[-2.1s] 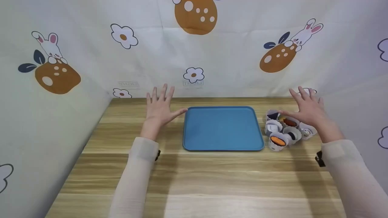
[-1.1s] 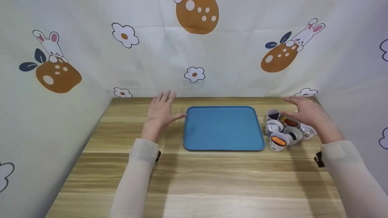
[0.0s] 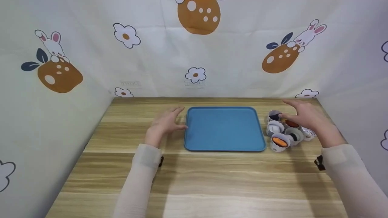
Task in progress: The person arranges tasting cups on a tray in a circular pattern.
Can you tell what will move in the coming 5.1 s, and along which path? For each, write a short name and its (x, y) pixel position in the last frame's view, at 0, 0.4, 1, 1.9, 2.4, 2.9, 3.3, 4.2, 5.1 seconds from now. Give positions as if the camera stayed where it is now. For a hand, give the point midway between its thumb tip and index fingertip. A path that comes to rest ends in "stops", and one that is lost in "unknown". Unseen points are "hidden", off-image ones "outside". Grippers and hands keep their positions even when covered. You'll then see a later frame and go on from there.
left hand: (183, 119) (185, 122) (185, 125) (187, 127) (187, 129) stops
right hand: (278, 109) (279, 110) (278, 111) (278, 112) (276, 113) (275, 114) (274, 115) (277, 117) (280, 119)

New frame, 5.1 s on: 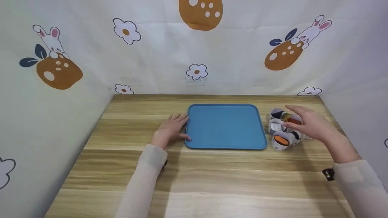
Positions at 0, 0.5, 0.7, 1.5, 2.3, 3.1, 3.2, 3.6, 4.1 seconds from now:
right hand: (282, 117) (283, 116) (284, 116) (291, 117) (302, 121) (312, 121) (313, 122) (313, 124) (308, 128)

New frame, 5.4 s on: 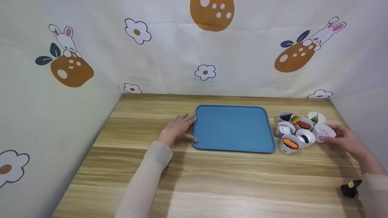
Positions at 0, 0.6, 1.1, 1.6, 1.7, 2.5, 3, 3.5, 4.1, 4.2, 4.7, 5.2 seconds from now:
white paper cup with white food: (324, 133) (327, 130) (328, 125) (326, 120) (324, 119) (311, 112) (299, 108) (288, 106) (275, 106) (272, 106) (263, 107) (253, 105)
right hand: (320, 134) (325, 130) (326, 126) (323, 121) (322, 120) (309, 113) (297, 109) (285, 106) (272, 106) (270, 106) (260, 107) (250, 106)

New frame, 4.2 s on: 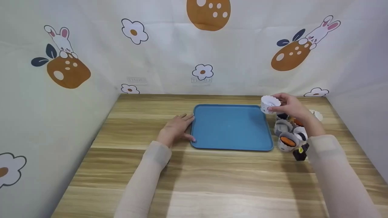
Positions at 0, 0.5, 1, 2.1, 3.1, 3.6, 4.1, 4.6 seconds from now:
white paper cup with white food: (270, 105) (260, 105) (251, 104) (235, 104) (228, 106) stops
right hand: (267, 105) (258, 105) (248, 104) (233, 104) (227, 106) stops

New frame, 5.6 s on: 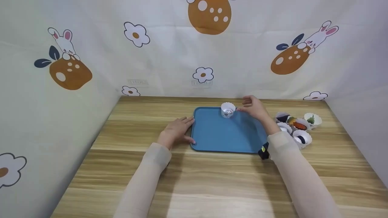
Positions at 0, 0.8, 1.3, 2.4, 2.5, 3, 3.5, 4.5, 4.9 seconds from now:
right hand: (239, 105) (248, 103) (256, 104) (277, 102) (279, 102) (292, 100) (301, 101) (310, 111) (311, 116)

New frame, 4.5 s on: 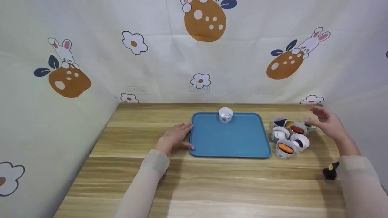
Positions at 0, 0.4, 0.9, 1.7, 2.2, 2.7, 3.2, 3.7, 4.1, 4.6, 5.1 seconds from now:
white paper cup with green-topped food: (309, 125) (309, 125) (309, 125) (309, 123) (309, 123) (314, 122) (312, 117) (303, 115) (292, 115) (276, 112) (263, 112)
right hand: (306, 115) (308, 119) (308, 123) (308, 125) (309, 125) (314, 123) (311, 118) (301, 116) (290, 116) (274, 113) (261, 113)

